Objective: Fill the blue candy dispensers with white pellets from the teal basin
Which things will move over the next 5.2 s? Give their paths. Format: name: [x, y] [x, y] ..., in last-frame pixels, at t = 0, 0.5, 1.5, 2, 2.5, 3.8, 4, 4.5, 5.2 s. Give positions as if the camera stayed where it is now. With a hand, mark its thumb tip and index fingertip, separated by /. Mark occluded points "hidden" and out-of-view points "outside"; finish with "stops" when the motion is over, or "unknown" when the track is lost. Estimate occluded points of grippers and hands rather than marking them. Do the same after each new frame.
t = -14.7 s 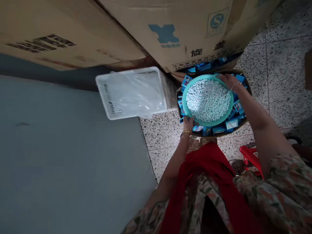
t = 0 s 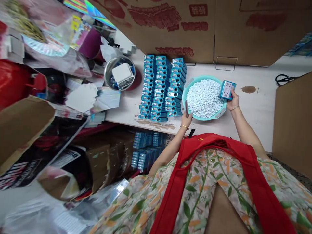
teal basin of white pellets: [205, 98] [221, 103] [228, 105] stops
blue candy dispenser: [227, 90] [250, 108] [245, 108] [251, 115] [242, 114] [247, 118] [246, 116] [232, 113] [248, 117]
narrow metal scoop: [187, 108] [201, 107] [218, 110] [227, 110] [233, 107] [222, 108] [226, 107] [240, 105] [216, 108]
left hand: [193, 113]/[190, 112] [204, 113]/[201, 112] [215, 113]/[218, 109] [219, 112]/[220, 109] [223, 107]/[224, 103] [216, 109]/[217, 107] [218, 109]/[217, 106] [227, 105]/[227, 106] [210, 111]/[211, 110]
right hand: [233, 87]/[230, 88] [254, 109]/[250, 106] [251, 107]/[245, 105] [248, 120]/[254, 115] [243, 121]/[245, 112] [239, 123]/[248, 110] [235, 121]/[250, 107] [228, 118]/[237, 106] [239, 121]/[254, 108]

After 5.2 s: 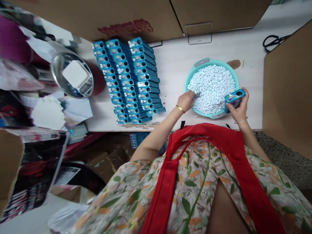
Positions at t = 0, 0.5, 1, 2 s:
blue candy dispenser: [234, 99] [231, 98] [220, 97] [235, 93]
narrow metal scoop: [197, 95] [206, 95] [212, 94] [209, 93]
left hand: [194, 99]/[195, 97] [198, 98]/[198, 94] [208, 96]/[206, 94] [202, 97]/[202, 95]
right hand: [224, 106]/[241, 87] [228, 104]/[236, 93] [219, 101]/[221, 93] [231, 99]/[239, 90]

